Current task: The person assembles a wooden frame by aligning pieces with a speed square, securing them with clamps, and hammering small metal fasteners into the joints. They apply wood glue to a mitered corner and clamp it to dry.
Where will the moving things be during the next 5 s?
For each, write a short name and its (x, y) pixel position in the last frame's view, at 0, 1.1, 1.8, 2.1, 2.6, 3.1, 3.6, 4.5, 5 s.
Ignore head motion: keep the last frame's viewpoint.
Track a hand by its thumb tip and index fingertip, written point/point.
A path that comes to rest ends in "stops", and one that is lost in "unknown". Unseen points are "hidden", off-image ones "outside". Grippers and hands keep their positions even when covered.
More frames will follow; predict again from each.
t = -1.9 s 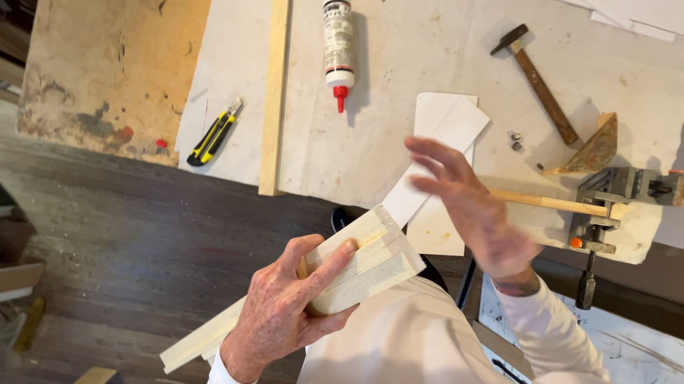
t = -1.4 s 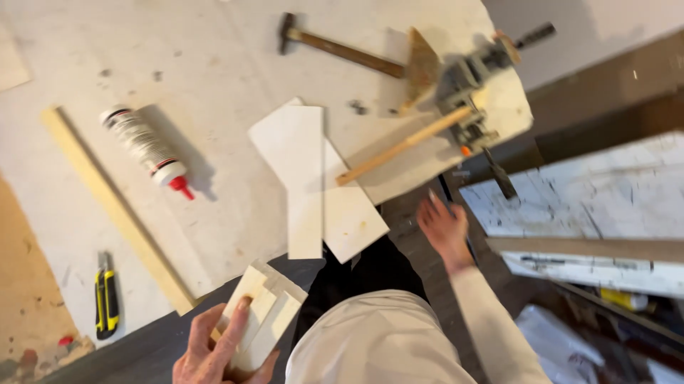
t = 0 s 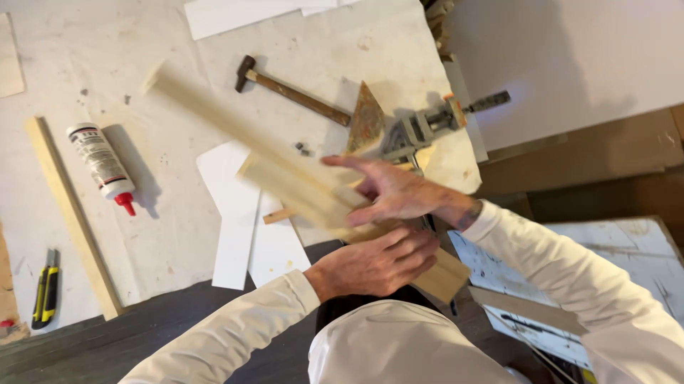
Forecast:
long mitered pine frame strip: (294, 173) (395, 80) (393, 76) (391, 74) (392, 83) (390, 74) (390, 71) (398, 76) (398, 76)
short mitered pine frame strip: (342, 226) (340, 159) (339, 161) (337, 167) (350, 142) (350, 142) (350, 142) (354, 149) (358, 159)
darker wooden spacer stick: (280, 215) (280, 215) (280, 215) (280, 215) (280, 215) (280, 215) (280, 215) (353, 170) (357, 175)
paint-stained triangular square: (366, 119) (366, 119) (366, 119) (366, 119) (364, 115) (383, 121) (395, 129) (397, 135) (397, 135)
left hand: (415, 272)/(432, 258) (382, 185)/(366, 171) (370, 190)/(369, 165) (368, 195)/(370, 167) (354, 138)/(353, 130) (370, 132)/(368, 117) (383, 136)/(382, 126) (360, 185)/(358, 174) (357, 187)/(364, 179)
right hand: (353, 223)/(325, 161) (379, 59)/(389, 35) (378, 53)/(391, 24) (378, 52)/(391, 18) (375, 68)/(391, 32) (385, 65)/(396, 31) (384, 63)/(393, 31) (455, 76)/(460, 58) (431, 241)/(445, 211)

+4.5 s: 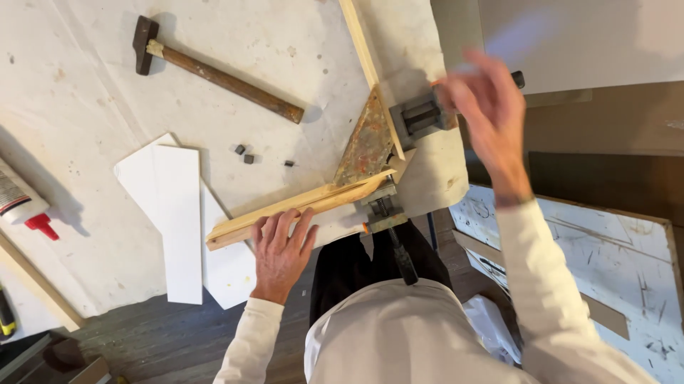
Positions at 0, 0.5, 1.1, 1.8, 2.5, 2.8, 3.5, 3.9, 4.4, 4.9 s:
long mitered pine frame strip: (363, 53) (363, 53) (363, 53) (363, 53) (363, 53) (363, 53) (372, 42) (353, 27) stops
short mitered pine frame strip: (297, 203) (303, 212) (306, 201) (312, 186) (309, 190) (303, 193) (309, 176) (305, 169) (311, 169) (304, 176)
darker wooden spacer stick: (302, 211) (309, 215) (343, 196) (343, 188) (343, 189) (339, 193) (343, 185) (338, 183) stops
paint-stained triangular square: (367, 144) (367, 144) (366, 141) (366, 136) (371, 136) (372, 138) (378, 122) (375, 123) stops
left hand: (316, 220)/(312, 209) (313, 219)/(322, 211) (367, 196)/(371, 190) (377, 191)/(368, 191) (379, 189)/(370, 192) (379, 192)/(373, 188) (392, 181)/(399, 154) (393, 174)/(395, 157) stops
right hand: (449, 89)/(461, 57) (401, 273)/(422, 234) (392, 274)/(409, 256) (395, 275)/(400, 260) (370, 251)/(385, 261) (369, 257)/(393, 261) (368, 39)/(377, 23) (495, 122)/(494, 81) (496, 110)/(492, 81) (501, 106)/(491, 89)

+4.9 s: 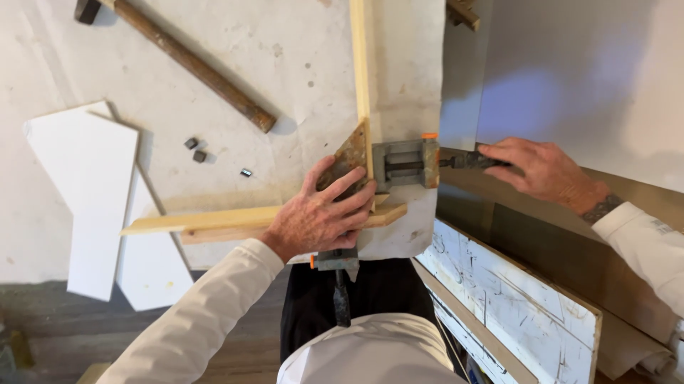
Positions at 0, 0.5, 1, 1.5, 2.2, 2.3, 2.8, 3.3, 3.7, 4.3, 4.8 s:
short mitered pine frame strip: (250, 217) (246, 217) (247, 217) (240, 223) (241, 227) (242, 223) (237, 222) (235, 225) (172, 231) (366, 205) (378, 203)
darker wooden spacer stick: (291, 227) (289, 228) (289, 228) (284, 233) (285, 236) (285, 233) (282, 232) (280, 230) (367, 222) (374, 225) (377, 223)
paint-stained triangular square: (351, 158) (348, 157) (351, 155) (352, 155) (354, 157) (355, 154) (352, 154) (352, 154) (358, 147) stops
screw clamp with black handle: (338, 262) (338, 262) (338, 262) (338, 262) (338, 262) (338, 262) (338, 262) (338, 262) (344, 258) (342, 255) (358, 301)
left hand: (356, 219)/(364, 203) (355, 219)/(363, 203) (355, 221)/(365, 205) (357, 225)/(366, 207) (355, 223)/(369, 205) (356, 223)/(370, 204) (354, 223)/(363, 206) (355, 226)/(361, 210) (363, 229)/(367, 201) stops
right hand: (489, 169)/(483, 149) (488, 174)/(490, 149) (455, 170)/(468, 152) (459, 170)/(466, 150) (451, 164)/(472, 152) (455, 163)/(473, 152) (458, 172)/(473, 172) (451, 175)/(466, 160) (345, 297)/(333, 301) (339, 298)/(340, 287) (319, 281)/(401, 265)

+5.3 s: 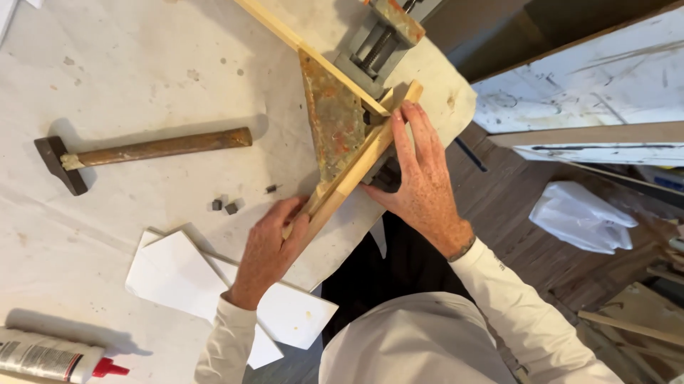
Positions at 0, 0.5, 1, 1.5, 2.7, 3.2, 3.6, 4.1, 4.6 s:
short mitered pine frame strip: (321, 195) (320, 197) (323, 196) (323, 194) (356, 190) (344, 207) (337, 208) (335, 213) (329, 213)
darker wooden spacer stick: (344, 183) (331, 206) (335, 203) (334, 203) (363, 193) (363, 188) (361, 184) (360, 188) (351, 194)
paint-stained triangular square: (332, 115) (332, 115) (332, 115) (332, 115) (337, 102) (331, 99) (330, 98) (332, 100) (329, 95)
screw clamp with black handle: (387, 176) (387, 176) (387, 176) (387, 176) (387, 176) (416, 180) (397, 190) (401, 189) (430, 173)
left hand: (310, 215)/(303, 195) (308, 218)/(308, 200) (313, 212)/(313, 198) (315, 209)/(314, 199) (379, 159)/(398, 111) (375, 167)/(394, 112) (374, 162)/(391, 111) (375, 163)/(395, 111) (373, 162)/(392, 105)
right hand: (361, 183)/(394, 115) (363, 180)/(365, 153) (368, 178)/(364, 154) (368, 180)/(364, 153) (388, 165)/(381, 151) (448, 212)/(460, 174) (444, 231)/(452, 206) (458, 200)/(437, 232) (406, 149)/(419, 88)

